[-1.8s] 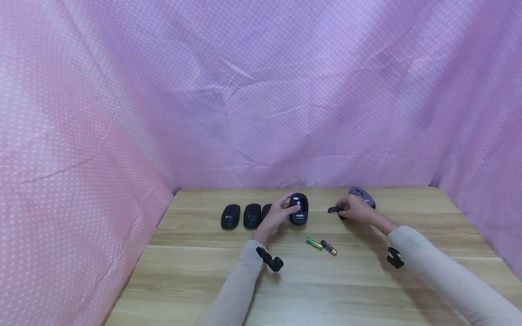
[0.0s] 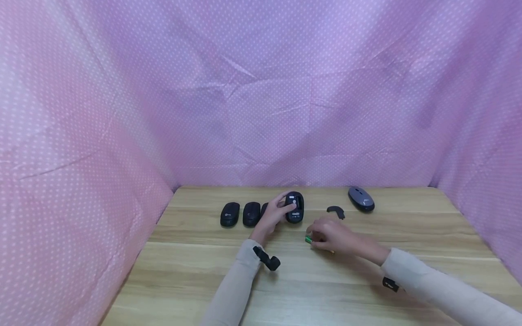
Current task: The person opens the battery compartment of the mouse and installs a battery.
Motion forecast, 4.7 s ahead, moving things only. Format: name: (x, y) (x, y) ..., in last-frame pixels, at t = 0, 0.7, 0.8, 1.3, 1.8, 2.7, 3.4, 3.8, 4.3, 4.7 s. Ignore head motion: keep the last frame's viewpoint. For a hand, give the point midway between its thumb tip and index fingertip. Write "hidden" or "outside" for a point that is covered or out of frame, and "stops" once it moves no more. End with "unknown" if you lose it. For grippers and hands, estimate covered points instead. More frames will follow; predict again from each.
green and gold battery: (310, 241) (309, 241) (309, 241) (308, 225) (309, 212) (313, 200) (307, 199) (307, 200) stops
right hand: (308, 243) (307, 243) (307, 243) (304, 228) (309, 211) (312, 194) (308, 193) stops

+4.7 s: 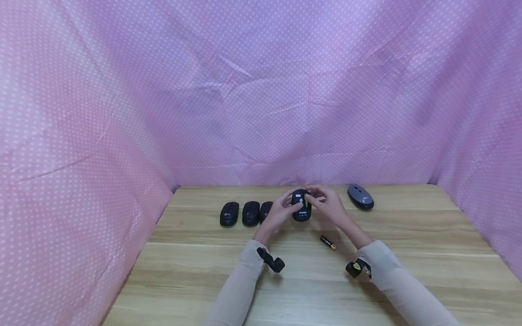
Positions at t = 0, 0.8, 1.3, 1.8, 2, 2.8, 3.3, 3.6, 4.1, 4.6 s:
right hand: (305, 194) (303, 197) (304, 199) (304, 199) (304, 198) (304, 199) (305, 201) (306, 201) (324, 202) (334, 209)

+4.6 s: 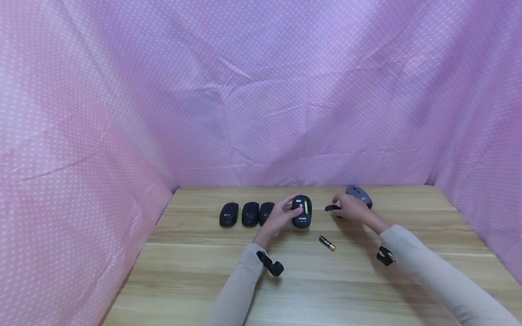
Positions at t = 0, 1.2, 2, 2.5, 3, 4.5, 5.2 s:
curved black battery cover: (334, 208) (323, 215) (318, 194) (308, 197) (306, 197) stops
right hand: (333, 209) (325, 218) (317, 197) (308, 202) (307, 201) (303, 207) (307, 207)

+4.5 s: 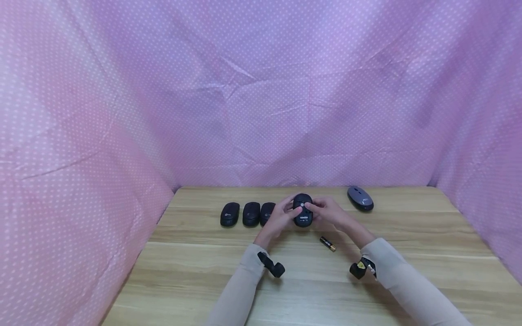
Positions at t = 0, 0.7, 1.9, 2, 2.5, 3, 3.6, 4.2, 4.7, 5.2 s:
black wireless mouse: (303, 210) (303, 210) (313, 204) (315, 202) (323, 200) (324, 201) (324, 202) (325, 203) (329, 201) (324, 202)
left hand: (300, 201) (298, 202) (311, 204) (313, 203) (319, 203) (322, 203) (323, 204) (324, 205) (335, 200) (349, 203)
right hand: (304, 207) (308, 207) (316, 205) (318, 204) (326, 203) (328, 203) (328, 204) (328, 204) (344, 197) (360, 199)

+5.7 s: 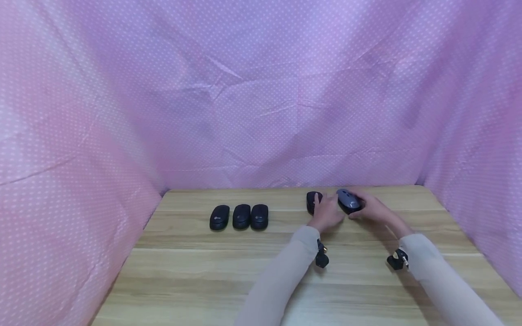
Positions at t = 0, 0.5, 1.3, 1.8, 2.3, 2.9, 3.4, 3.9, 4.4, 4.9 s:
gray wireless mouse: (349, 201) (346, 203) (333, 182) (320, 179) (309, 188) (297, 200) (294, 206) stops
curved black battery cover: hidden hidden hidden hidden (310, 176) (298, 185) (295, 192) stops
left hand: (342, 205) (343, 206) (330, 180) (318, 176) (305, 181) (292, 187) (290, 193) (289, 195) (291, 196) (292, 198)
right hand: (349, 205) (348, 206) (337, 184) (324, 179) (312, 178) (300, 186) (297, 193) stops

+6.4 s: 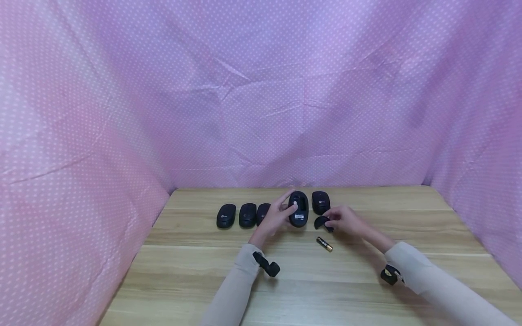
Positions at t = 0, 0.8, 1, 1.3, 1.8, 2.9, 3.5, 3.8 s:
black and gold battery: (325, 244) (325, 244) (325, 244) (325, 244) (320, 242) (314, 213) (307, 204) (306, 205)
right hand: (323, 224) (323, 227) (322, 227) (320, 237) (323, 246) (312, 214) (309, 203) (305, 203)

